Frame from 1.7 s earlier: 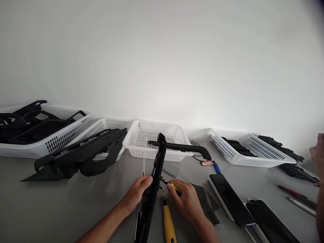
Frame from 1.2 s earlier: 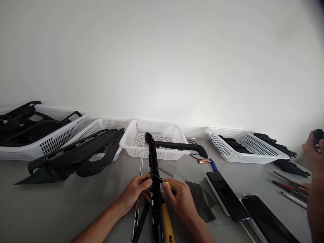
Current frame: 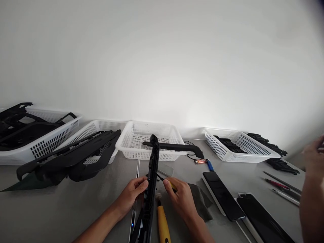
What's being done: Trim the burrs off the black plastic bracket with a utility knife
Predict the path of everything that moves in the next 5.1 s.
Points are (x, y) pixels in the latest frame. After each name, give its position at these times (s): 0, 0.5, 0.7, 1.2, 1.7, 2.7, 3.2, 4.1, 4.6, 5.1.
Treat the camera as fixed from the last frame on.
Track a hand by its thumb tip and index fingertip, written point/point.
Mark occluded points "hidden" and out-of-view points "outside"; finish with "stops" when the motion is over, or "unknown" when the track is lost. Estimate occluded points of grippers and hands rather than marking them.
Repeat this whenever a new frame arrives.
long black plastic bracket: (151, 188) (149, 186) (150, 185) (152, 186) (150, 184) (152, 176) (148, 174) stops
yellow and black utility knife: (172, 186) (170, 186) (171, 185) (172, 187) (168, 191) (165, 187) (164, 190) (165, 189) (166, 193) (166, 192)
left hand: (151, 180)/(153, 187) (148, 178)/(153, 179) (149, 183)/(153, 176) (150, 184)/(154, 178) (146, 177)/(152, 174) (148, 175)/(153, 173) (147, 175)/(151, 177) (148, 174)/(149, 171) (149, 176)/(151, 171) (151, 178)/(151, 173)
right hand: (165, 179)/(163, 186) (163, 182)/(160, 187) (164, 181)/(162, 185) (164, 182)/(163, 186) (161, 187)/(161, 193) (160, 186)/(155, 172) (161, 188)/(151, 182) (161, 186)/(154, 174) (158, 187)/(153, 175) (158, 188)/(153, 176)

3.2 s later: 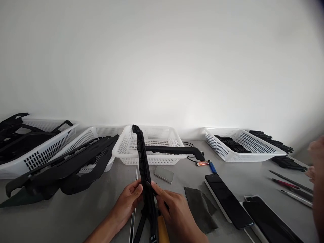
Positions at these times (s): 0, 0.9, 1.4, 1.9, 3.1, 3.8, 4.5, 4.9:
long black plastic bracket: (146, 182) (145, 181) (146, 182) (145, 183) (148, 188) (140, 183) (148, 191) (159, 196)
yellow and black utility knife: (163, 200) (164, 198) (165, 203) (165, 202) (164, 201) (167, 193) (168, 197) (173, 214)
left hand: (145, 184)/(150, 185) (145, 183)/(147, 179) (147, 185)/(149, 178) (149, 187)/(150, 180) (146, 189)/(151, 188) (138, 179)/(144, 185) (145, 187)/(152, 184) (155, 206)/(160, 191)
right hand: (160, 197)/(150, 191) (160, 194)/(153, 181) (157, 197)/(152, 182) (157, 197)/(151, 184) (160, 199)/(152, 186) (164, 189)/(157, 177) (163, 191)/(158, 183) (180, 178)/(192, 161)

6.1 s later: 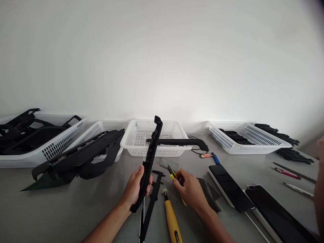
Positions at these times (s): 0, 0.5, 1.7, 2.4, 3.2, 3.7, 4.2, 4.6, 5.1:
long black plastic bracket: (148, 164) (149, 164) (150, 151) (149, 150) (145, 150) (146, 149) (146, 151) (148, 152) (155, 158)
yellow and black utility knife: (175, 180) (171, 178) (171, 181) (171, 182) (170, 185) (169, 185) (172, 181) (172, 182) (179, 175)
left hand: (145, 164)/(151, 172) (144, 165)/(153, 175) (143, 166)/(154, 172) (142, 166)/(153, 172) (140, 164)/(151, 172) (141, 165)/(153, 175) (142, 166)/(154, 175) (144, 168)/(155, 175) (158, 179)/(159, 187)
right hand: (174, 179)/(176, 182) (169, 180)/(167, 176) (169, 183)/(167, 181) (169, 184)/(168, 182) (169, 186)/(166, 184) (168, 186)/(165, 184) (169, 183)/(167, 180) (168, 183)/(167, 181) (175, 176)/(175, 173)

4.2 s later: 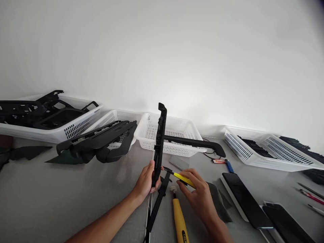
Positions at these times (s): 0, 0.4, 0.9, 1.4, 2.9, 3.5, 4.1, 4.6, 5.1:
long black plastic bracket: (159, 144) (161, 146) (167, 153) (169, 156) (162, 163) (164, 168) (166, 170) (165, 171) (165, 181)
yellow and black utility knife: (183, 179) (183, 180) (191, 175) (187, 176) (183, 175) (184, 176) (183, 178) (186, 175) (189, 174)
left hand: (155, 159)/(164, 170) (157, 161)/(165, 170) (170, 174)/(169, 182) (170, 174)/(168, 184) (168, 170)/(169, 176) (172, 175)/(171, 180) (174, 178)/(171, 184) (173, 176)/(170, 181) (173, 177)/(172, 185)
right hand: (179, 180)/(177, 177) (178, 180)/(177, 178) (187, 175)/(186, 172) (184, 177)/(183, 175) (181, 177)/(177, 172) (182, 178)/(179, 174) (181, 179)/(178, 175) (184, 177)/(180, 172) (185, 175)/(182, 171)

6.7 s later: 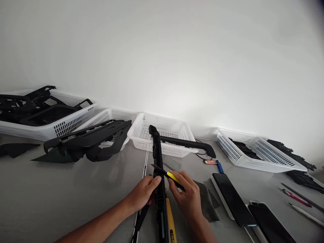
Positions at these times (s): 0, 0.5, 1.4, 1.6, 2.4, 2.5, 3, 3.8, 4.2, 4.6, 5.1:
long black plastic bracket: (159, 184) (159, 187) (152, 191) (154, 192) (154, 193) (154, 193) (154, 193) (148, 196) stops
yellow and black utility knife: (173, 178) (176, 179) (180, 177) (183, 175) (175, 180) (176, 179) (180, 176) (177, 179) (179, 177) (181, 178) (184, 176)
left hand: (162, 175)/(158, 191) (160, 173)/(159, 189) (160, 173)/(160, 189) (163, 176)/(160, 192) (164, 179)/(158, 193) (164, 178)/(158, 192) (164, 179)/(159, 193) (153, 166)/(159, 180) (156, 169)/(159, 180) (157, 171)/(158, 182) (159, 172)/(159, 182)
right hand: (172, 178)/(168, 174) (174, 179)/(169, 177) (178, 176)/(175, 175) (179, 175)/(176, 173) (173, 179)/(168, 177) (173, 179)/(168, 177) (176, 176)/(173, 175) (174, 178)/(171, 177) (175, 177)/(173, 176) (177, 177)/(175, 176) (179, 175)/(177, 175)

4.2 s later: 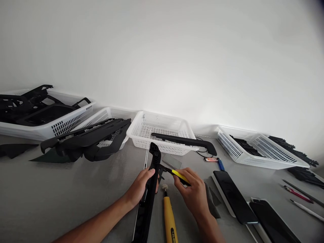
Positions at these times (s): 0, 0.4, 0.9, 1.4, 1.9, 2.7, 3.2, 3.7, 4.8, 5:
long black plastic bracket: (149, 195) (149, 195) (150, 196) (148, 197) (147, 198) (153, 197) (152, 198) (149, 200) (150, 206) (149, 206)
yellow and black utility knife: (179, 175) (181, 176) (184, 174) (182, 174) (188, 172) (176, 178) (177, 177) (176, 175) (183, 173) (185, 174)
left hand: (155, 168)/(159, 178) (157, 169)/(158, 180) (159, 170)/(159, 181) (159, 171)/(159, 181) (160, 174)/(157, 183) (162, 173)/(156, 182) (158, 168)/(162, 175) (157, 165)/(160, 172) (161, 176)/(164, 171) (161, 176)/(164, 172)
right hand: (176, 175)/(173, 175) (177, 175)/(175, 174) (179, 173)/(177, 173) (179, 173)/(177, 173) (183, 171)/(181, 171) (172, 176)/(172, 179) (173, 176)/(172, 178) (174, 175)/(170, 170) (179, 174)/(177, 170) (181, 173)/(178, 170)

